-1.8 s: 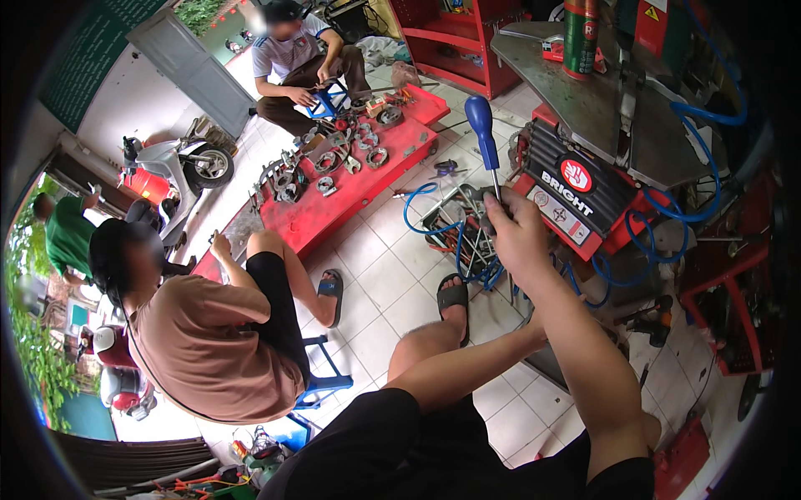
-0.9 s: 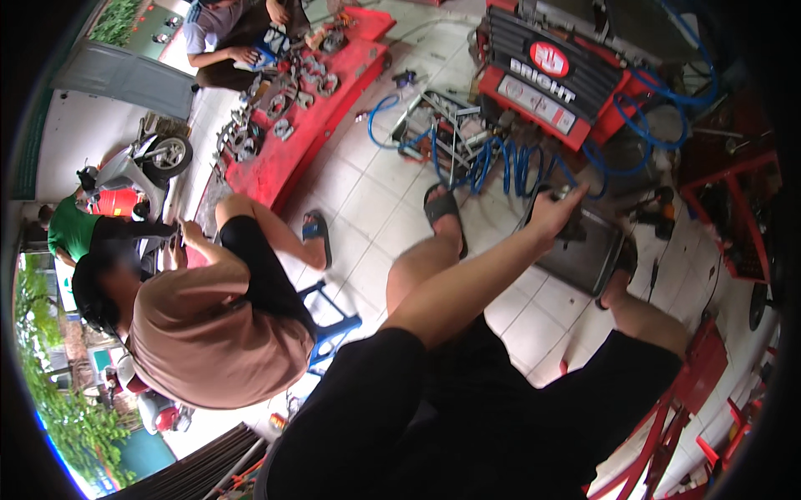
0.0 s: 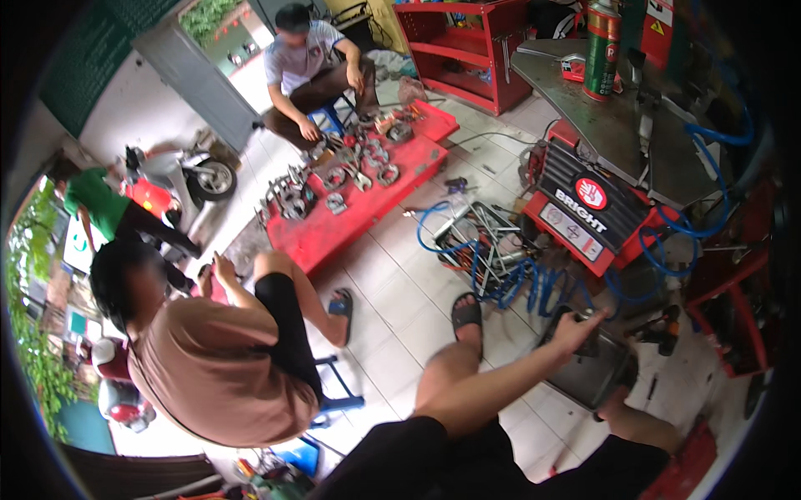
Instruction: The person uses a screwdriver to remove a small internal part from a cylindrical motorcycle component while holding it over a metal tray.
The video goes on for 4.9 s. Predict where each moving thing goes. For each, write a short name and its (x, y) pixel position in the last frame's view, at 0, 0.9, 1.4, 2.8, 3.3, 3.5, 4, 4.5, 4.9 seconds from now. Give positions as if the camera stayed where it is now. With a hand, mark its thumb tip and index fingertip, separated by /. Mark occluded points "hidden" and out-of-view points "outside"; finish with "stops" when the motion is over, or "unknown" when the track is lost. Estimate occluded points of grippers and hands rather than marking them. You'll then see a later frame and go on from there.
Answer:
blue-handled screwdriver: hidden hidden hidden (670, 309) (606, 314) (592, 317) (601, 316) stops
cylindrical metal starter motor: (586, 329) (582, 314) (588, 321) (573, 302) (584, 326) (580, 336) (591, 339) stops
left hand: (600, 310)/(591, 321) (602, 305)/(584, 314) (608, 313)/(581, 318) (588, 281)/(580, 292) (595, 313)/(573, 318) (585, 315)/(573, 325) (588, 307)/(580, 324) (591, 311)/(579, 332) (591, 316)/(579, 336)

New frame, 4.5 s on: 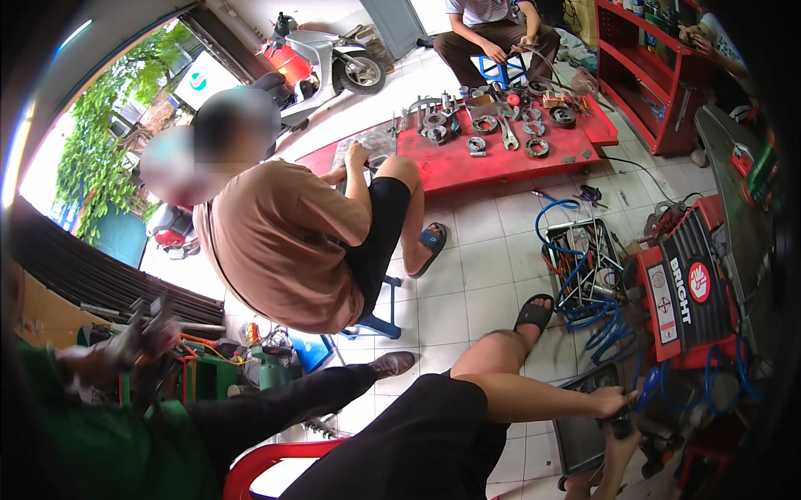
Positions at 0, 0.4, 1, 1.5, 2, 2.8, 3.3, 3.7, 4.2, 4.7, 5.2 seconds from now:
blue-handled screwdriver: (643, 399) (641, 402) (627, 407) (625, 407) (627, 409) (638, 409) stops
cylindrical metal starter motor: (621, 416) (619, 419) (604, 403) (607, 397) (613, 400) (615, 405) stops
left hand: (638, 390)/(615, 401) (635, 393)/(613, 404) (624, 384)/(611, 397) (619, 380)/(612, 394) (623, 383)/(612, 397) (629, 386)/(614, 394) stops
right hand: (606, 425)/(621, 419) (605, 425)/(618, 420) (597, 425)/(601, 425) (596, 421)/(599, 424) (599, 423)/(601, 424) (605, 426)/(612, 425) stops

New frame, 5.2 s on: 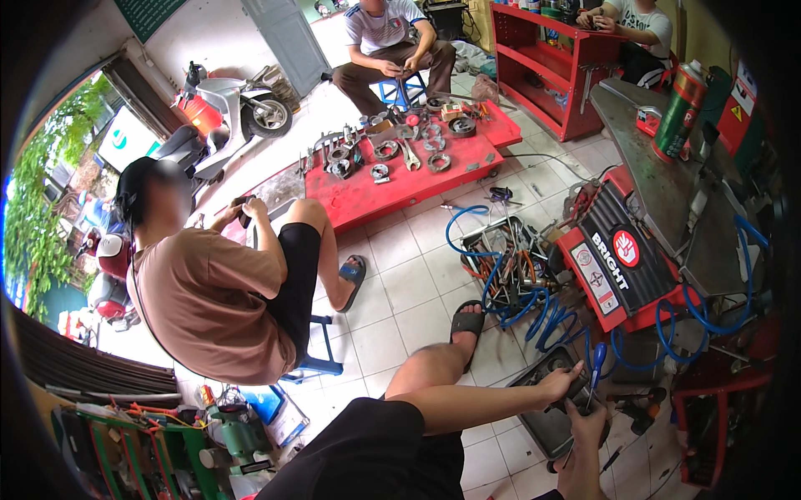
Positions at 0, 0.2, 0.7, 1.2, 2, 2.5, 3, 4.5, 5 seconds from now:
blue-handled screwdriver: (595, 377) (594, 378) (594, 377) (591, 378) (592, 379) (590, 376) (594, 376) (631, 345) (587, 397)
cylindrical metal starter motor: (574, 385) (573, 385) (573, 385) (571, 385) (571, 387) (571, 384) (566, 385) (571, 367) (551, 345)
left hand: (582, 359)/(575, 375) (584, 360)/(576, 375) (580, 361)/(576, 375) (577, 360)/(570, 373) (575, 360)/(571, 373) (577, 362)/(570, 373) (575, 360)/(569, 375) (565, 336)/(579, 358) (549, 319)/(570, 332)
right hand: (570, 402)/(578, 400) (571, 402)/(577, 403) (569, 403)/(573, 405) (567, 404)/(574, 397) (568, 401)/(573, 399) (567, 403)/(573, 396) (573, 400)/(578, 394) (611, 359)/(612, 356) (579, 414)/(582, 420)

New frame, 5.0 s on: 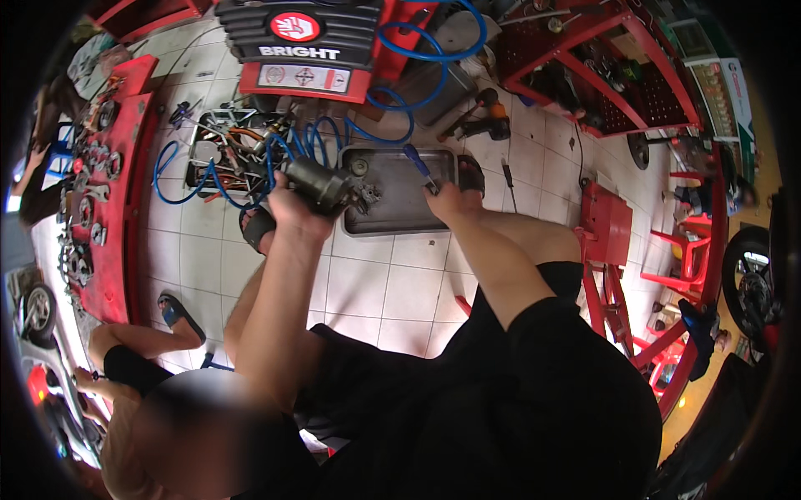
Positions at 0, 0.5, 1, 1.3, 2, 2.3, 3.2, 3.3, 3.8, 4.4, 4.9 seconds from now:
blue-handled screwdriver: (424, 172) (445, 217) (447, 160) (426, 136) (401, 153) (398, 156) (477, 136) (477, 138) (491, 138) (500, 141) (493, 132)
cylindrical metal starter motor: (318, 185) (317, 195) (321, 187) (346, 184) (376, 220) (382, 228) (377, 186) (375, 186) (372, 185) (391, 179) (370, 176)
left hand: (289, 171)/(324, 155) (290, 181)/(321, 165) (283, 176)/(318, 163) (307, 157)/(346, 156) (364, 244)/(397, 206) (360, 230)/(398, 211) (393, 212)/(376, 172) (390, 213)/(373, 172) (381, 212)/(364, 171) (389, 210)/(378, 165) (377, 205)/(356, 162)
right hand: (434, 192)/(443, 192) (448, 234)/(458, 231) (449, 177)/(458, 173) (431, 158)/(416, 169) (391, 213)/(389, 173) (388, 226)/(384, 184) (456, 152)/(445, 146) (455, 157)/(447, 150) (470, 151)/(459, 145) (482, 151)/(478, 139) (468, 151)/(464, 135)

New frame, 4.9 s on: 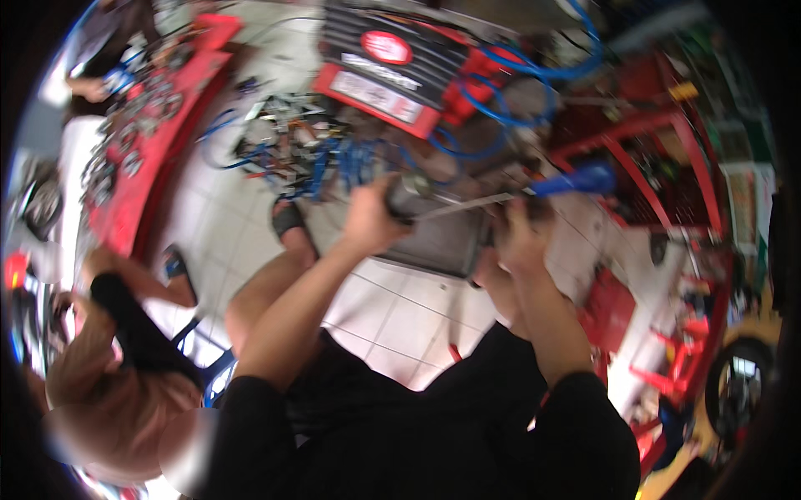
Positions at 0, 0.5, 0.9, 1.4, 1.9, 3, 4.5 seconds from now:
blue-handled screwdriver: (533, 189) (534, 194) (527, 198) (529, 191) (551, 228) (558, 208) (524, 157)
cylindrical metal starter motor: (408, 197) (402, 196) (403, 191) (412, 202) (417, 207) (450, 212) (409, 204)
left hand: (407, 226)/(399, 181) (408, 223)/(402, 181) (406, 220)/(398, 179) (417, 231)/(409, 187) (414, 234)/(414, 187) (428, 245)/(431, 204) (418, 231)/(409, 190)
right hand: (507, 200)/(507, 185) (514, 200)/(508, 189) (500, 203)/(499, 194) (547, 216)/(539, 170) (603, 219)/(588, 210) (536, 203)/(549, 187) (458, 197)/(471, 151)

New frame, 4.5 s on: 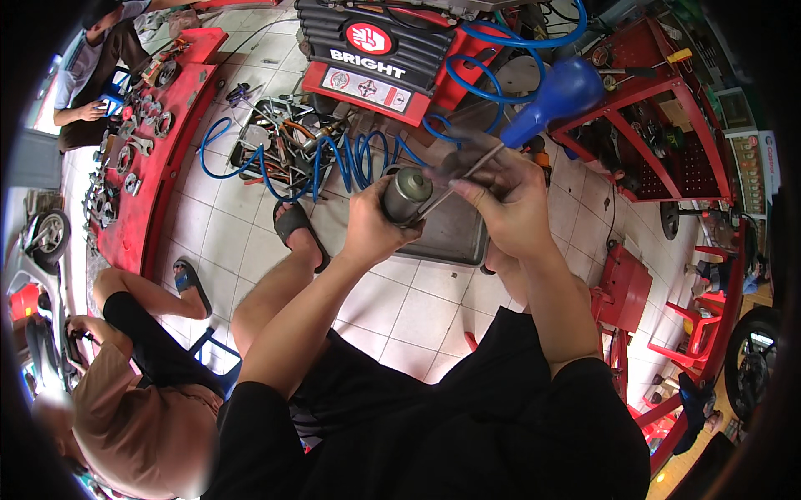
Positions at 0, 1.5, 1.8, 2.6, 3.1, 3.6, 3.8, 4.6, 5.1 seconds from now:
blue-handled screwdriver: (514, 135) (513, 148) (510, 138) (519, 147) (516, 153) (518, 151) (528, 151) (447, 188) (435, 178)
cylindrical metal starter motor: (407, 196) hidden (405, 196) (403, 193) (399, 191) (397, 193) (397, 189) (386, 181) (408, 187)
right hand: (449, 186)/(457, 136) (462, 181)/(470, 138) (461, 182)/(467, 136) (473, 188)/(477, 156) (470, 181)/(476, 157) (480, 173)/(488, 148) (479, 187)/(481, 153) (425, 207)/(436, 185) (416, 213)/(421, 202)

